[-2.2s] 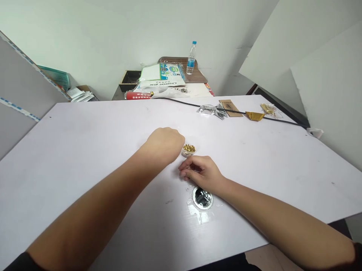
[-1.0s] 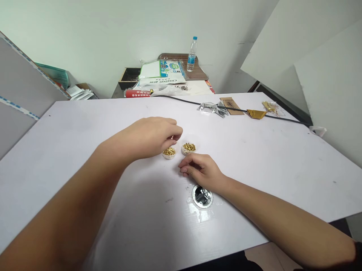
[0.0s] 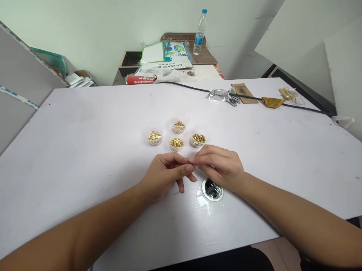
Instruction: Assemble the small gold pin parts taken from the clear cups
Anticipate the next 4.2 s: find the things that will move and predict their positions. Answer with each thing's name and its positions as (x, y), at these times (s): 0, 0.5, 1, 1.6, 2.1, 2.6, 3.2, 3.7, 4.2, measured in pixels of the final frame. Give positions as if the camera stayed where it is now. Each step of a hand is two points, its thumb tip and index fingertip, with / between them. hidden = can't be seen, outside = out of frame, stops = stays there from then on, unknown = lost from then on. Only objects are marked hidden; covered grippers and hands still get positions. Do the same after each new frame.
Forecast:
left hand: (196, 167)/(190, 167) (192, 161)/(189, 162) (189, 159)/(184, 160) (187, 155)/(182, 163) (188, 157)/(182, 164) (181, 163)/(181, 167) (177, 169)/(179, 169) (183, 163)/(179, 169) (185, 161)/(181, 167)
right hand: (198, 162)/(189, 165) (194, 162)/(195, 164) (195, 160)/(190, 163) (193, 165)/(188, 160) (193, 164)/(189, 161) (193, 166)/(188, 163) (193, 167)/(191, 169) (190, 168)/(194, 167) (189, 164)/(191, 156)

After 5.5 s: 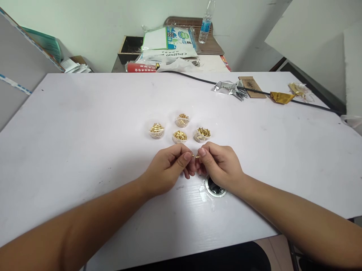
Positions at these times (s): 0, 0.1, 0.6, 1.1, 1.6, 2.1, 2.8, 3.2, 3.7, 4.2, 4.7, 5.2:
right hand: (197, 149)/(201, 165) (196, 149)/(202, 167) (198, 147)/(207, 167) (198, 147)/(205, 166) (199, 146)/(205, 164) (199, 145)/(204, 165) (199, 143)/(202, 166) (198, 144)/(201, 166) (199, 143)/(201, 166) (196, 142)/(200, 165) stops

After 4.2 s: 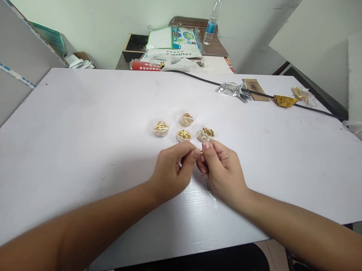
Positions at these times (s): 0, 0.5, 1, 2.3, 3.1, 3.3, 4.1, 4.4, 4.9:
left hand: (198, 152)/(197, 166) (199, 153)/(197, 166) (198, 153)/(197, 168) (198, 151)/(192, 157) (193, 153)/(192, 156) (192, 153)/(190, 157) (185, 157)/(191, 158) (193, 157)/(192, 160) (193, 157)/(193, 159)
right hand: (203, 140)/(205, 164) (201, 142)/(204, 164) (201, 142)/(202, 162) (202, 150)/(201, 150) (200, 154)/(197, 158) (201, 155)/(196, 158) (204, 153)/(197, 160) (203, 153)/(198, 159) (203, 152)/(201, 158)

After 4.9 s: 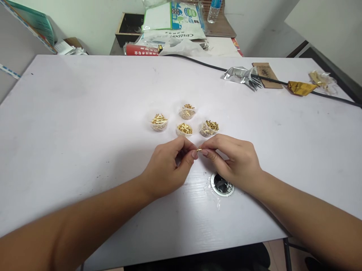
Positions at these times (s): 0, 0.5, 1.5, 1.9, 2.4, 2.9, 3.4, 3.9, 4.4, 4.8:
left hand: (194, 154)/(194, 156) (194, 154)/(193, 158) (191, 156)/(191, 162) (191, 156)/(192, 166) (190, 152)/(190, 157) (194, 157)/(194, 161) (193, 158)/(191, 168) stops
right hand: (206, 149)/(203, 155) (205, 148)/(203, 156) (208, 149)/(201, 159) (207, 152)/(201, 160) (208, 152)/(207, 157) (212, 157)/(217, 167) (208, 156)/(216, 167) (205, 155)/(210, 167) (204, 157)/(212, 168) (208, 156)/(217, 167)

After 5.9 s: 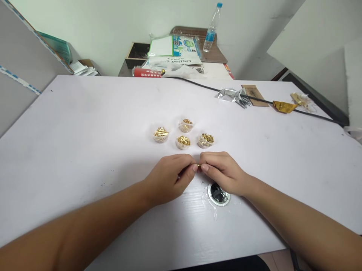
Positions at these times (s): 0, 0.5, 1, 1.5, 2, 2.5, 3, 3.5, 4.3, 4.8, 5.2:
left hand: (195, 167)/(187, 177) (176, 141)/(177, 148) (148, 122)/(151, 125) (164, 100)/(167, 103) (187, 120)/(190, 123) (182, 121)/(188, 125) (184, 122)/(186, 123) (184, 122)/(184, 125) (190, 114)/(188, 118) (207, 140)/(200, 148) (194, 158)/(189, 166)
right hand: (201, 164)/(206, 176) (211, 162)/(197, 175) (212, 163)/(198, 176) (210, 162)/(196, 177) (209, 163)/(195, 178) (225, 142)/(217, 147) (210, 142)/(205, 138) (212, 139)/(205, 140) (210, 132)/(207, 135) (233, 135)/(227, 141) (216, 162)/(211, 166)

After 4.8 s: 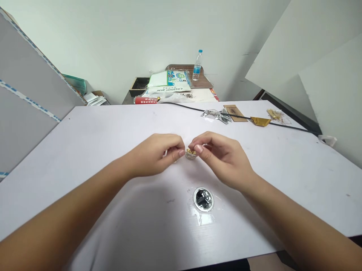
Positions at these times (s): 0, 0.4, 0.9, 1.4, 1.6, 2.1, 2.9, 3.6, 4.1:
left hand: (182, 151)/(179, 158) (176, 167)/(173, 174) (180, 170)/(181, 174) (176, 168)/(177, 169) (180, 171)/(183, 173) (180, 174)/(180, 169) (181, 175)/(181, 164) stops
right hand: (194, 147)/(193, 151) (189, 167)/(185, 171) (185, 175)/(183, 178) (184, 178)/(182, 180) (186, 175)/(185, 178) (186, 174)/(184, 176) (186, 176)/(184, 179) (190, 173)/(183, 178) (190, 173)/(183, 179)

